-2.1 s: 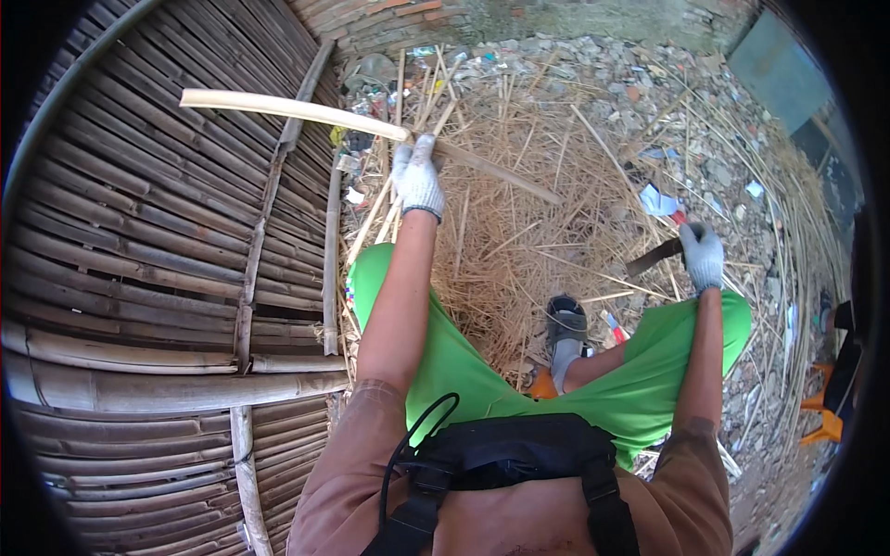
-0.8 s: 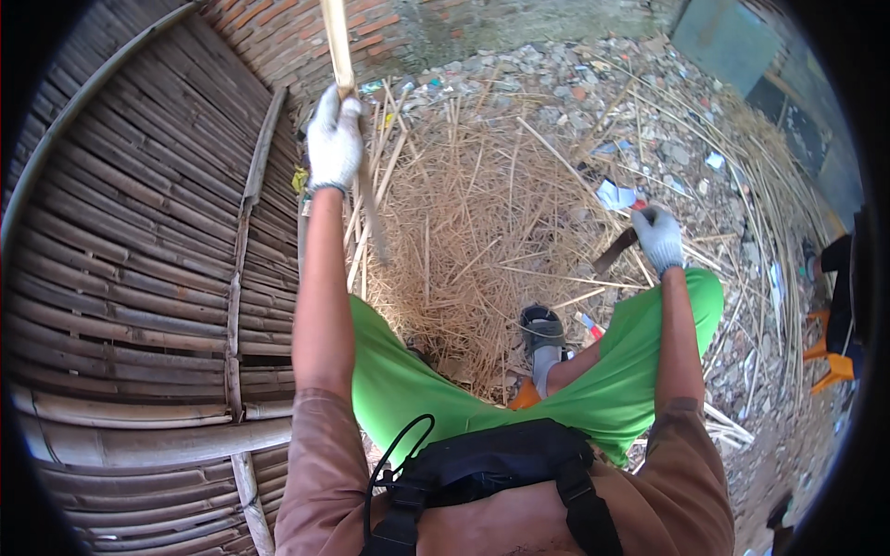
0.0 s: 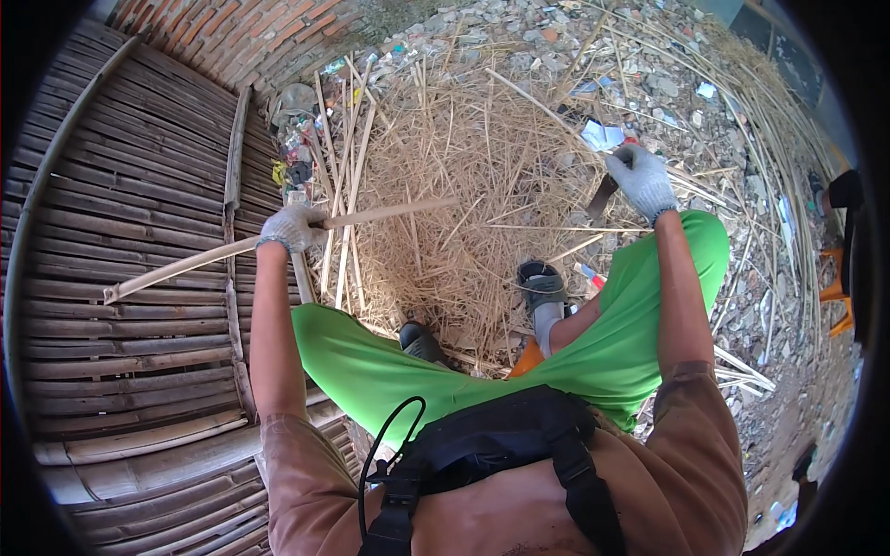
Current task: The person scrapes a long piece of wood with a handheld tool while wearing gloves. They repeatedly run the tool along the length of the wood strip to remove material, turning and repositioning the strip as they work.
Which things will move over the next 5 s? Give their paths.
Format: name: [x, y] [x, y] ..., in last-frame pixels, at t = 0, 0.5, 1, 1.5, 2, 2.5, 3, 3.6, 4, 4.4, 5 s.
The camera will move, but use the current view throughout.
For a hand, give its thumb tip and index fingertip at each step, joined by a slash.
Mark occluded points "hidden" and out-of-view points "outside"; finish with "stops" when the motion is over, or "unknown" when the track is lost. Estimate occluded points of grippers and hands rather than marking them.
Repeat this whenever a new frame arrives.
bamboo strip with a dark node: [323, 225] [344, 252] [326, 261] [335, 225] [327, 236] [327, 234] [327, 241] [344, 232] [341, 236] [338, 238] [343, 243]
dark-bladed machete: [609, 185] [612, 186] [592, 203] [559, 166] [485, 249] [367, 243] [380, 245] [492, 246] [491, 244] [433, 256] [417, 265]
left hand: [327, 238]/[324, 226] [341, 246]/[338, 230] [199, 303]/[206, 300] [233, 217]/[236, 212] [269, 217]/[280, 215] [273, 216]/[285, 215] [273, 229]/[289, 225] [283, 216]/[301, 211] [284, 226]/[298, 220] [274, 225]/[285, 221] [281, 229]/[284, 233]
right hand: [608, 159]/[618, 163] [615, 158]/[625, 160] [596, 201]/[605, 190] [584, 161]/[578, 151] [488, 266]/[492, 274] [384, 265]/[395, 266] [399, 266]/[414, 269] [490, 255]/[499, 259] [492, 263]/[502, 267] [430, 268]/[442, 279] [418, 276]/[426, 283]

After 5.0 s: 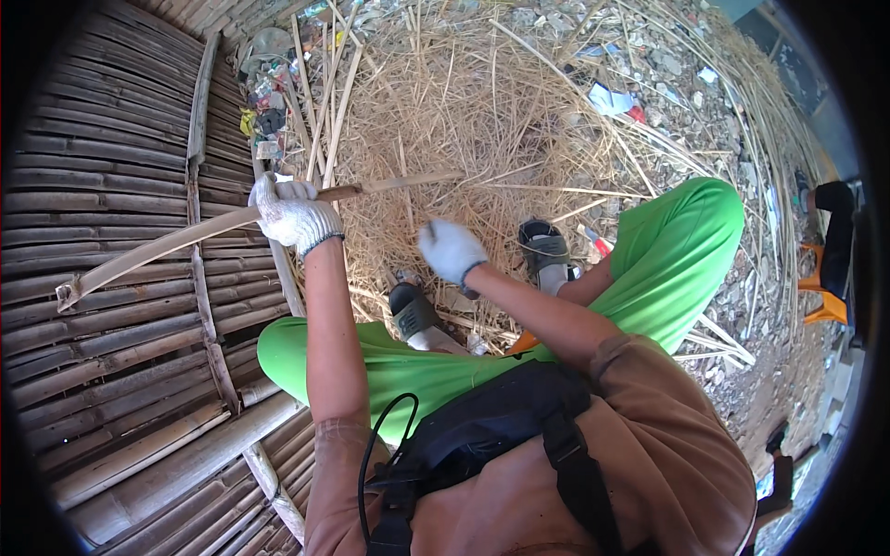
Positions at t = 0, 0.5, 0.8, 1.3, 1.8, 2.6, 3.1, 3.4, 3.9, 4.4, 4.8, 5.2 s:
bamboo strip with a dark node: [341, 192] [338, 194] [334, 207] [335, 209] [336, 206] [332, 179] [182, 94] [262, 211] [293, 248] [291, 257] [301, 239] [304, 235]
dark-bladed machete: [421, 218] [429, 218] [454, 216] [424, 218] [469, 220] [477, 213] [458, 193] [493, 190] [338, 260] [346, 258] [427, 230] [464, 208]
left hand: [264, 175]/[267, 180] [260, 183]/[270, 185] [259, 199]/[268, 201] [259, 200]/[269, 203] [259, 201]/[268, 202] [360, 180]/[341, 177] [184, 107]/[177, 102] [268, 215]/[247, 217] [278, 260]/[274, 258] [276, 267]/[274, 263] [274, 247]/[273, 248] [279, 242]/[276, 243]
right hand: [423, 231]/[429, 239] [433, 231]/[440, 236] [462, 233]/[469, 238] [440, 239]/[448, 240] [473, 237]/[481, 242] [479, 234]/[487, 243] [461, 217]/[467, 227] [484, 202]/[477, 219] [365, 281]/[382, 277] [374, 280]/[390, 275] [431, 245]/[444, 248] [463, 225]/[478, 235]

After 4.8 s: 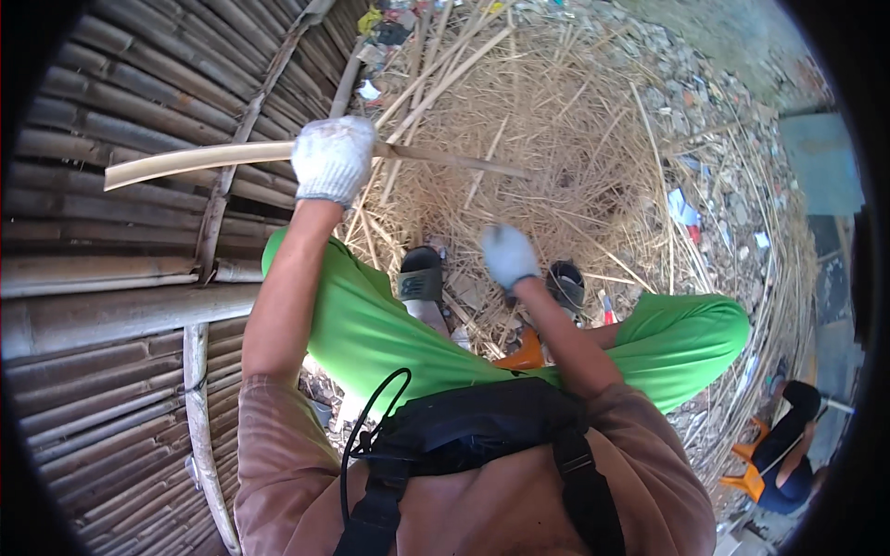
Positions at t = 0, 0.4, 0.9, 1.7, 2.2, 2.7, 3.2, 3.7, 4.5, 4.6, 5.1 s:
bamboo strip with a dark node: [387, 150] [396, 149] [398, 152] [386, 157] [387, 154] [374, 177] [382, 168] [377, 171] [370, 167] [360, 171] [361, 167]
dark-bladed machete: [489, 215] [529, 217] [540, 215] [531, 216] [556, 226] [485, 207] [524, 213] [520, 212] [425, 199] [447, 203] [437, 202]
left hand: [356, 141]/[352, 141] [367, 138]/[365, 138] [372, 140]/[370, 133] [358, 151]/[360, 138] [361, 153]/[357, 144] [362, 175]/[352, 172] [367, 167]/[358, 165] [366, 171]/[355, 169] [355, 171]/[344, 167] [347, 176]/[339, 173] [340, 172]/[336, 171]
right hand: [487, 230]/[492, 240] [520, 231]/[524, 247] [534, 231]/[538, 237] [521, 234]/[527, 232] [550, 237]/[551, 244] [488, 235]/[493, 242] [521, 239]/[522, 245] [520, 239]/[521, 243] [460, 236]/[464, 237] [476, 236]/[479, 238] [467, 238]/[469, 240]

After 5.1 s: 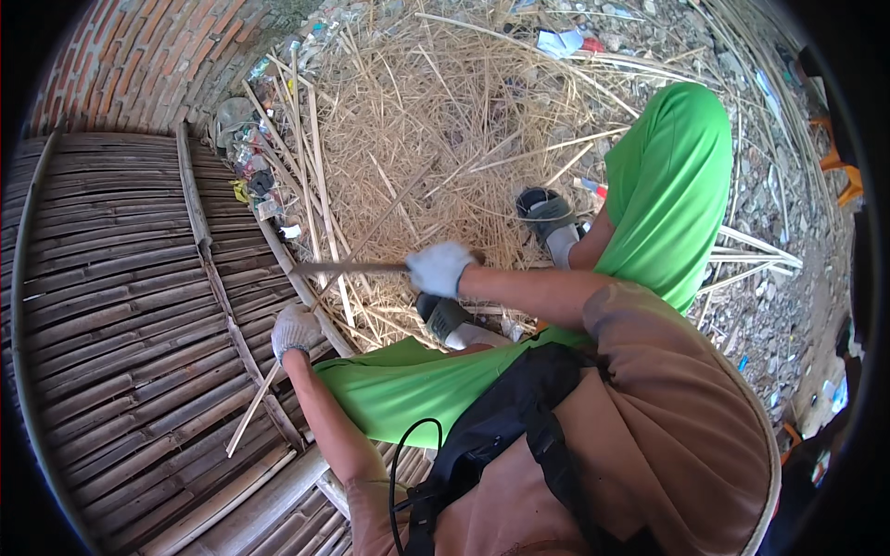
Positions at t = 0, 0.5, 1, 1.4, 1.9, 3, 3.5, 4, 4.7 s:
bamboo strip with a dark node: [320, 296] [325, 292] [325, 288] [319, 296] [299, 322] [204, 291] [255, 223] [256, 219] [285, 231]
dark-bladed machete: [382, 267] [436, 213] [478, 182] [478, 188] [461, 200] [471, 218] [474, 215] [476, 212] [465, 213]
left hand: [310, 315]/[311, 313] [310, 313]/[311, 313] [313, 313]/[312, 313] [308, 324]/[307, 324] [290, 334]/[273, 320] [183, 284]/[178, 304] [249, 197]/[261, 197] [249, 198]/[262, 199] [274, 207]/[275, 193]
right hand: [426, 267]/[434, 264] [468, 228]/[473, 227] [481, 216]/[484, 213] [485, 215]/[489, 212] [476, 221]/[486, 218] [480, 233]/[495, 229] [486, 229]/[500, 227] [489, 227]/[501, 224] [477, 230]/[494, 232]

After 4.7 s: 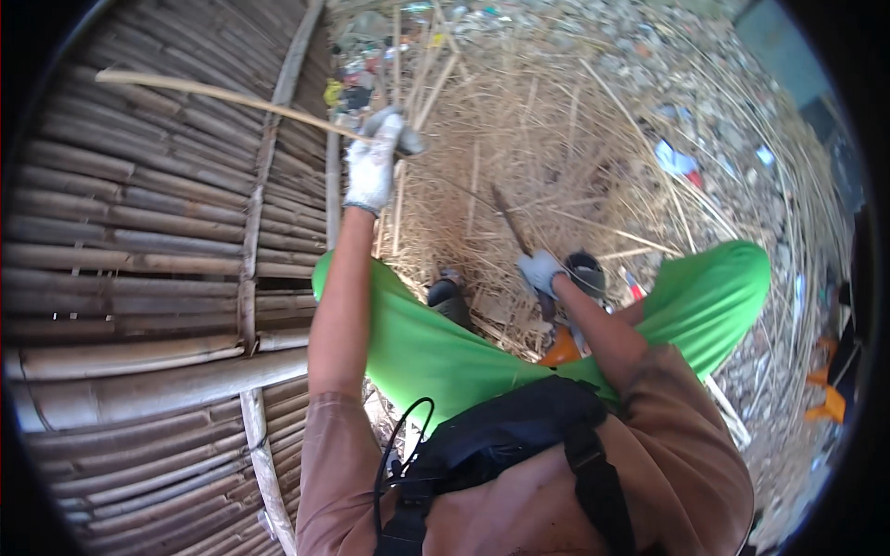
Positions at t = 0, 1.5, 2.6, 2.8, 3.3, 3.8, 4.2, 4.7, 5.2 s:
bamboo strip with a dark node: [389, 147] [316, 139] [349, 144] [314, 122] [363, 100] [406, 137] [374, 168] [476, 183] [506, 150]
dark-bladed machete: [517, 239] [498, 243] [513, 228] [510, 230] [515, 226] [523, 228] [512, 225] [541, 247] [526, 246]
left hand: [399, 121]/[403, 111] [328, 126]/[328, 119] [310, 128]/[318, 119] [328, 122]/[329, 117] [353, 123]/[320, 106] [370, 151]/[364, 130] [354, 164]/[348, 159] [405, 169]/[402, 162] [405, 161]/[403, 157]
right hand: [520, 258]/[529, 269] [504, 265]/[510, 277] [513, 249]/[512, 263] [509, 253]/[506, 269] [514, 249]/[511, 263] [518, 248]/[513, 265] [509, 245]/[507, 262] [518, 255]/[517, 271] [522, 274]/[530, 278]

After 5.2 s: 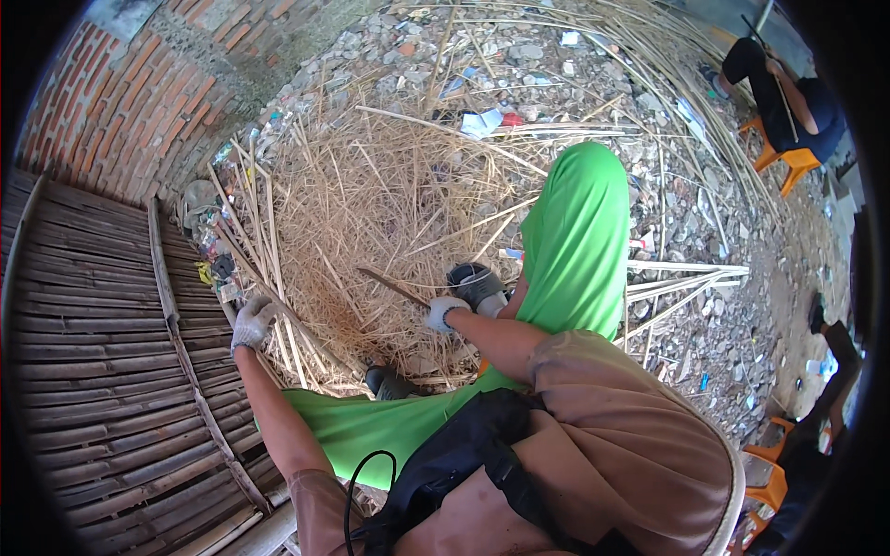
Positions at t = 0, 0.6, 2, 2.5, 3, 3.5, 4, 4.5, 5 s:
dark-bladed machete: [410, 296] [359, 272] [389, 282] [378, 280] [361, 278] [357, 290] [378, 273] [447, 293] [408, 290]
pale bamboo strip: hidden hidden [660, 282] [678, 104] [330, 103] [302, 297] [307, 288] [248, 293] [217, 348]
left hand: [271, 308]/[270, 305] [317, 261]/[342, 266] [356, 287]/[364, 281] [354, 283]/[362, 266] [337, 281]/[336, 263] [322, 273]/[332, 272] [331, 261]/[331, 255] [246, 288]/[242, 280] [172, 346]/[171, 334]
right hand: [422, 320]/[435, 316] [341, 315]/[355, 290] [649, 252]/[648, 265] [673, 94]/[675, 99] [305, 107]/[313, 91] [307, 273]/[310, 267] [365, 251]/[355, 271] [437, 290]/[440, 303] [418, 321]/[425, 322]

